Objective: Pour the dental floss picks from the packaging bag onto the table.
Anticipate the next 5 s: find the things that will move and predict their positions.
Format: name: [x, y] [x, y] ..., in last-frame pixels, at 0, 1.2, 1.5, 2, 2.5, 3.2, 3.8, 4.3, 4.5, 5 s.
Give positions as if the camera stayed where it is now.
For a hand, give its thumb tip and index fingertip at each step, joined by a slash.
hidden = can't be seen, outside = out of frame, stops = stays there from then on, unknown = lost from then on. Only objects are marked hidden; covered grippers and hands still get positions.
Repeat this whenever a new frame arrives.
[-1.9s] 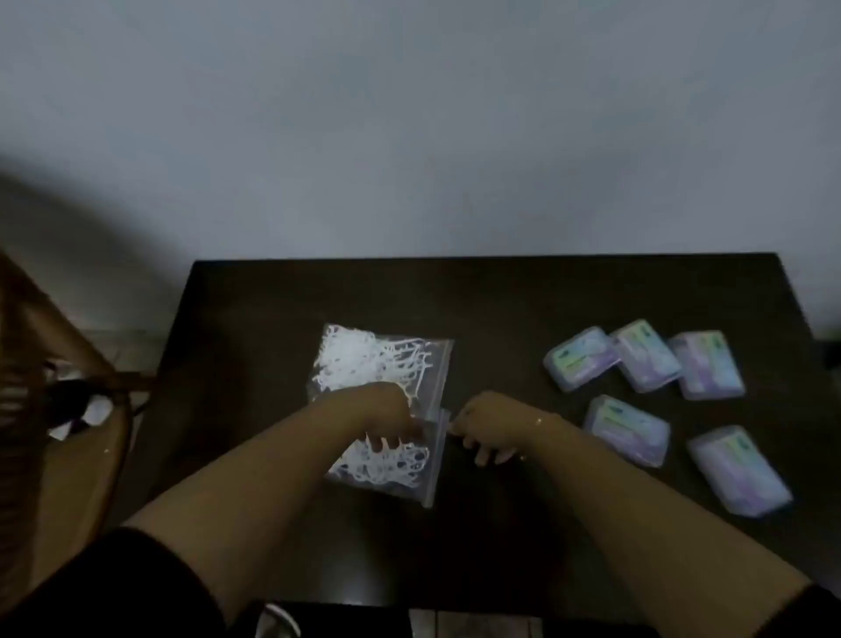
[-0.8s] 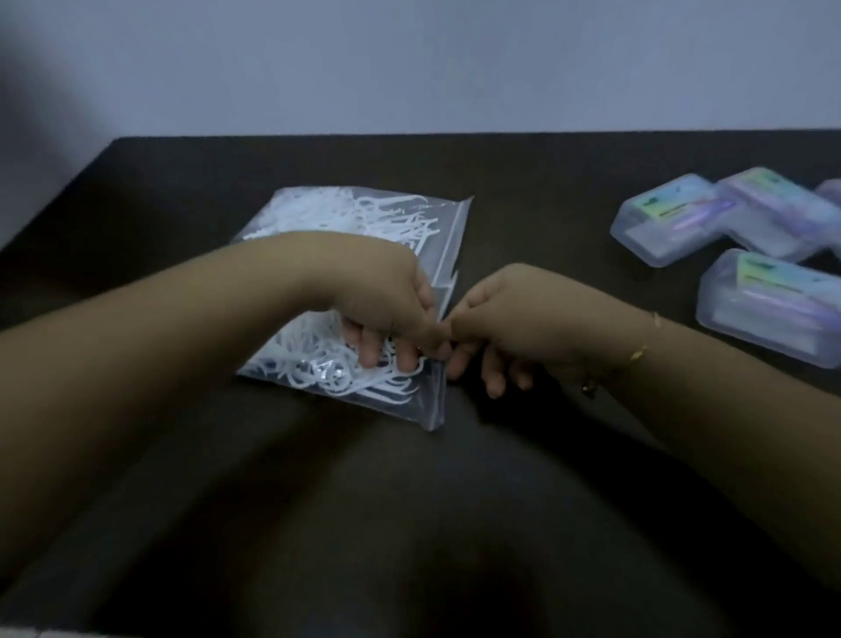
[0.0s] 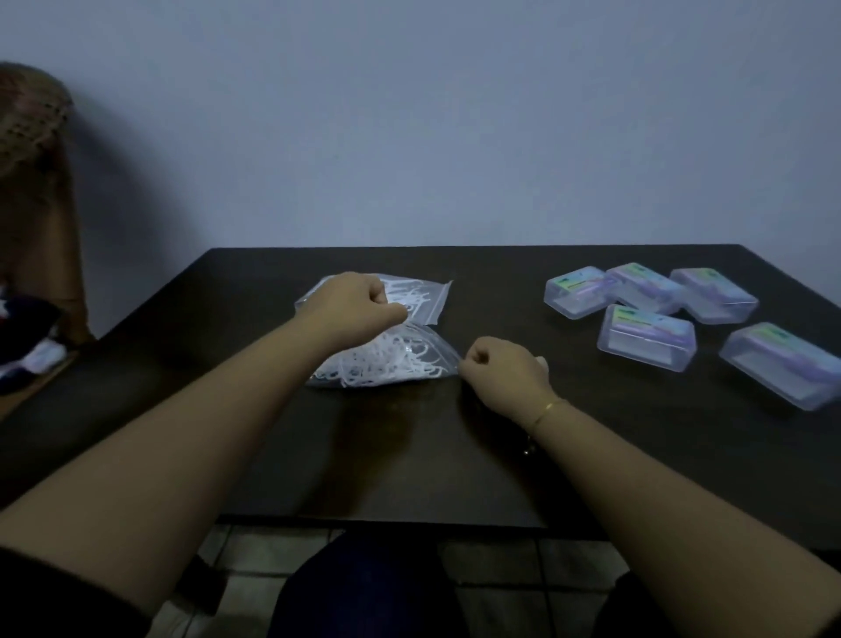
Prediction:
clear zip bag of floss picks: [384, 358] [403, 360] [409, 354] [418, 349] [422, 345] [458, 329] [450, 321] [459, 328] [452, 323] [446, 318]
heap of white floss picks: [381, 360] [409, 361] [417, 356] [424, 354] [427, 350] [460, 334] [475, 338] [466, 340] stops
left hand: [399, 308]/[374, 316] [393, 335]/[389, 309] [401, 329]/[390, 306] [446, 414]/[423, 308] [432, 382]/[408, 333] [466, 362]/[470, 273] [458, 352]/[455, 263] [467, 360]/[472, 269] [461, 352]/[458, 263] [455, 351]/[442, 268]
right hand: [463, 358]/[466, 374] [442, 361]/[438, 359] [460, 348]/[456, 357] [484, 340]/[475, 346] [514, 336]/[502, 331] [490, 366]/[501, 362] [502, 355]/[502, 344] [484, 372]/[485, 337] [495, 361]/[494, 358] [473, 358]/[477, 321]

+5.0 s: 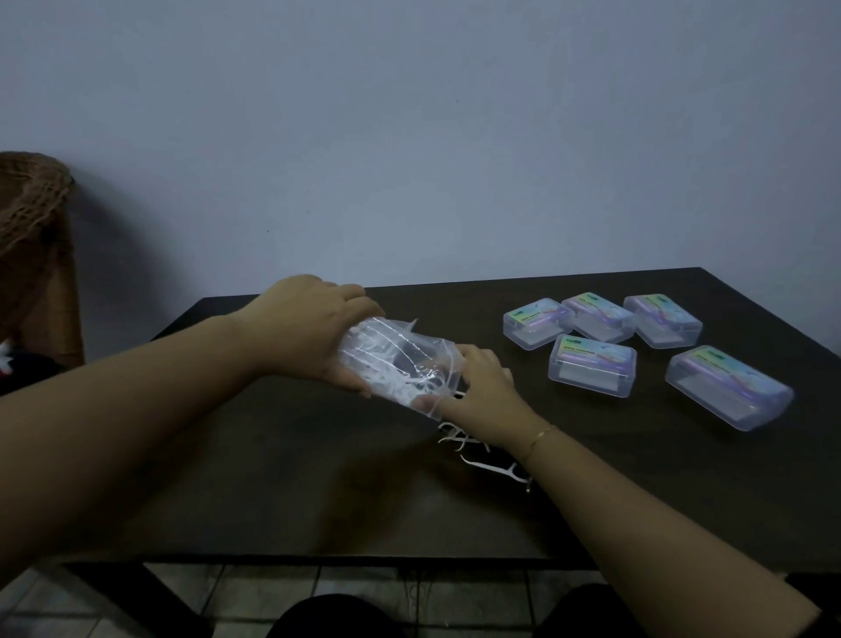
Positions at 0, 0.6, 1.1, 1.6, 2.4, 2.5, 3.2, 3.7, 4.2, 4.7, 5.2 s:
clear zip bag of floss picks: [385, 359] [372, 358] [370, 354] [367, 354] [373, 349] [371, 345] [377, 350] [363, 344] [376, 346] [369, 348] [366, 349]
heap of white floss picks: [401, 375] [391, 373] [390, 370] [394, 379] [438, 407] [444, 410] [458, 429] [451, 435] [463, 439] [455, 437] [451, 441]
left hand: [383, 392]/[383, 313] [374, 385]/[378, 306] [376, 380]/[379, 299] [366, 382]/[380, 299] [378, 365]/[385, 290] [375, 364]/[381, 289] [379, 365]/[384, 296] [372, 360]/[380, 287] [380, 360]/[395, 289] [368, 362]/[373, 292] [361, 377]/[368, 300]
right hand: [412, 395]/[420, 360] [413, 393]/[423, 371] [404, 389]/[414, 368] [425, 384]/[429, 380] [437, 376]/[435, 380] [448, 374]/[445, 377] [415, 381]/[422, 364] [415, 377]/[418, 366] [410, 387]/[411, 355] [418, 378]/[418, 371] [406, 376]/[408, 375]

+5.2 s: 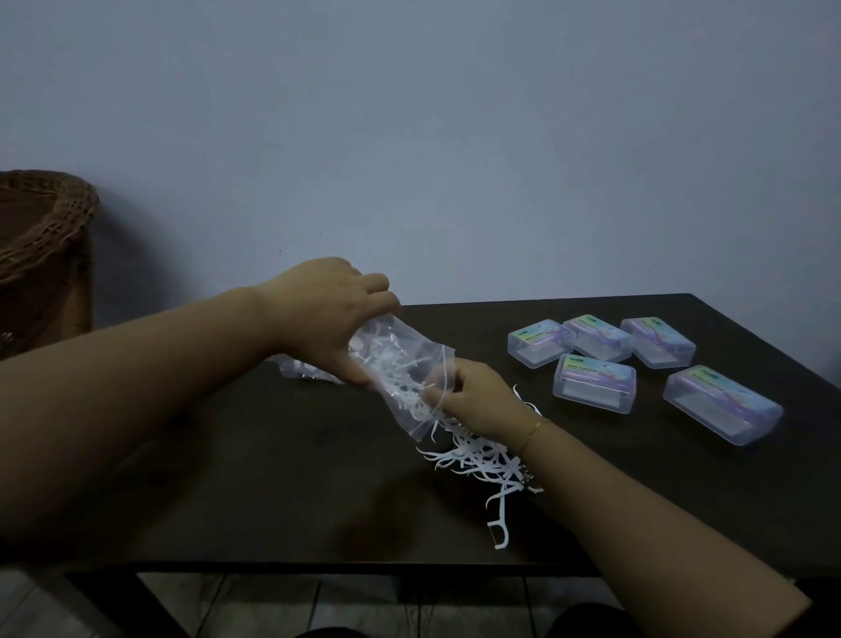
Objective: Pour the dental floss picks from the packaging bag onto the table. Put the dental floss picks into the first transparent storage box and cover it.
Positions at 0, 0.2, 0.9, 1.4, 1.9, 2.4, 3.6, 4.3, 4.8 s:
clear zip bag of floss picks: [390, 359] [389, 359] [384, 340] [358, 362] [346, 403] [318, 405] stops
heap of white floss picks: [468, 447] [469, 445] [464, 443] [464, 443] [482, 437] [482, 437] [443, 405] stops
transparent hinged storage box: [594, 384] [594, 384] [594, 384] [594, 384] [594, 384] [594, 384] [578, 382] [563, 391] [571, 396]
left hand: [382, 387]/[385, 316] [372, 389]/[394, 308] [363, 370]/[393, 288] [352, 394]/[360, 322] [349, 425]/[359, 355] [481, 408]/[479, 345] [536, 444]/[520, 404] [561, 403]/[513, 329] [560, 411]/[515, 335]
right hand: [419, 389]/[421, 388] [422, 384]/[428, 375] [421, 401]/[420, 381] [447, 383]/[434, 380] [484, 392]/[472, 380] [537, 425]/[525, 404] [571, 399]/[569, 363] [551, 415]/[544, 375] [572, 335]/[570, 321]

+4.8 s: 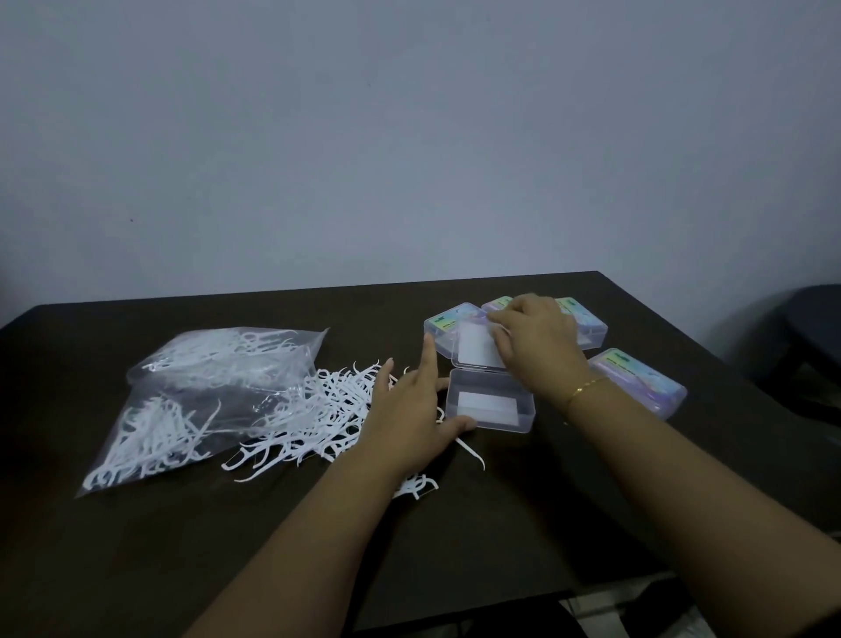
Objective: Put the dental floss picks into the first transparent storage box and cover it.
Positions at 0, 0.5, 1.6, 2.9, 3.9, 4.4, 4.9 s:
white floss pick: [469, 451] [469, 451] hidden [446, 455] [475, 393] stops
small bunch of white floss picks: hidden hidden [382, 486] [382, 486] [381, 488] [384, 421] [497, 355]
left hand: [479, 409]/[429, 325] [466, 394]/[449, 345] [393, 491]/[390, 458] [389, 484]/[369, 460] [355, 499]/[361, 492] [395, 427]/[394, 419] [484, 359]/[490, 351]
right hand: [491, 324]/[489, 307] [482, 348]/[478, 334] [409, 429]/[452, 428] [459, 461]/[469, 450] [495, 409]/[482, 397] [496, 381]/[479, 359] [558, 367]/[539, 362]

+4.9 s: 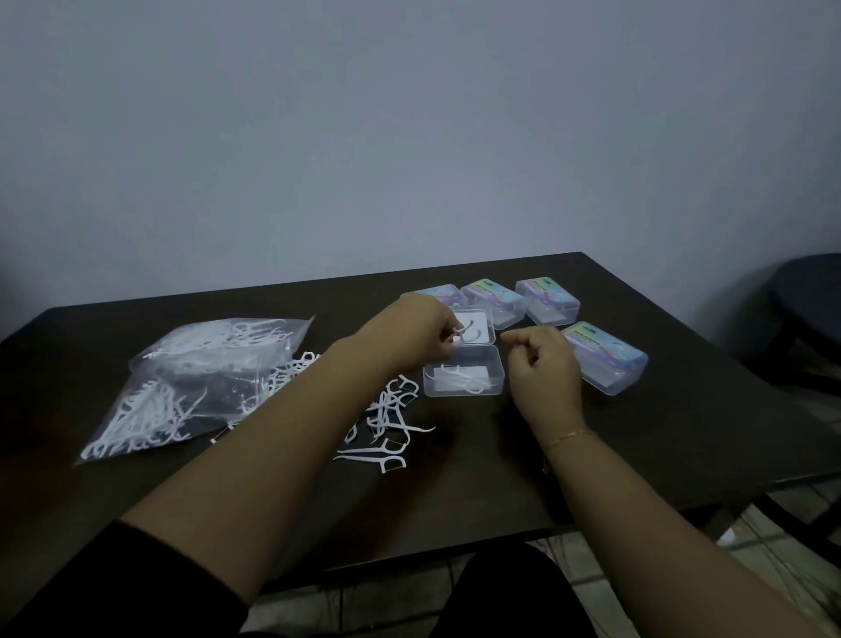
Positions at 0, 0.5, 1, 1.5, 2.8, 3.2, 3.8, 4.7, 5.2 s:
transparent hinged storage box: [463, 366] [463, 366] [463, 366] [463, 366] [463, 366] [463, 366] [463, 366] [459, 365] [445, 361]
small bunch of white floss picks: [463, 330] [460, 377] hidden hidden hidden hidden hidden hidden hidden
white floss pick: [374, 459] [374, 459] [378, 450] [419, 428] [463, 370] hidden hidden hidden hidden
small bunch of white floss picks: hidden hidden hidden [367, 428] [360, 372] [437, 321] [479, 335] [458, 371] hidden
left hand: [451, 334]/[460, 327] [424, 363]/[428, 342] [368, 440]/[371, 393] [359, 434]/[361, 421] [355, 367]/[367, 366] [428, 327]/[438, 319] [463, 340]/[467, 329] [458, 385]/[408, 315] [473, 369]/[422, 313]
right hand: [521, 339]/[505, 335] [503, 342]/[492, 330] [382, 427]/[419, 433] [421, 426]/[433, 421] [473, 354]/[466, 346] [500, 341]/[495, 335] [497, 344]/[490, 345] [481, 354]/[480, 356] [431, 306]/[430, 301]

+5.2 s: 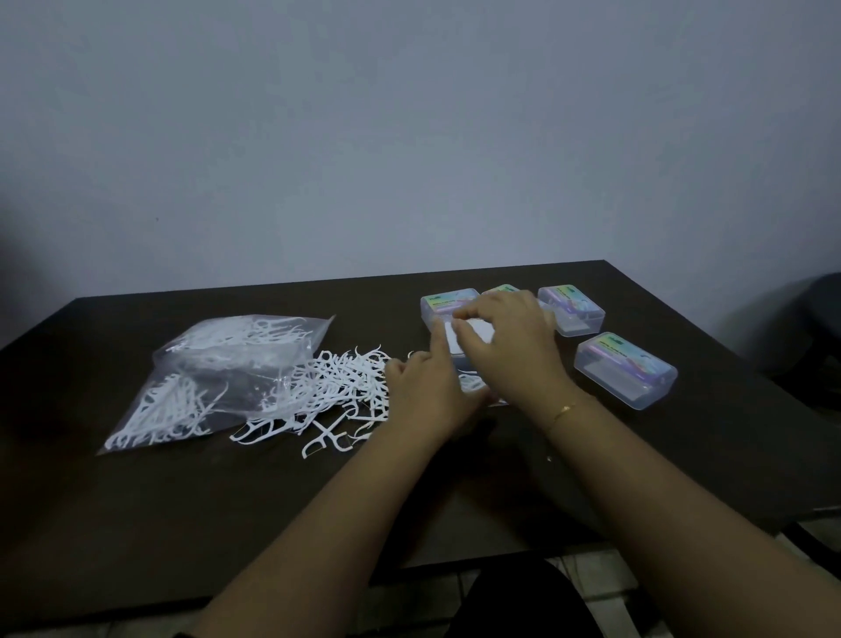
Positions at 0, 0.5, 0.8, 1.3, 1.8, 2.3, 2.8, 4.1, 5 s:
heap of white floss picks: [331, 392] [331, 392] [331, 392] [331, 392] [379, 387] [400, 381] [440, 374] [406, 394] [406, 394]
transparent hinged storage box: [467, 368] [422, 382] [356, 361] [273, 373] [230, 360] [257, 368] [290, 399] stops
left hand: [494, 377]/[443, 318] [436, 405]/[364, 318] [364, 384]/[282, 314] [282, 397]/[199, 335] [247, 381]/[172, 345] [261, 387]/[223, 343] [294, 422]/[265, 371] [300, 428]/[271, 374] [300, 433]/[266, 391]
right hand: [455, 312]/[454, 306] [446, 326]/[439, 328] [412, 359]/[403, 359] [338, 384]/[333, 379] [232, 435]/[247, 388] [290, 416]/[292, 385] [350, 395]/[353, 372] [387, 362]/[384, 363] [399, 379]/[432, 362]

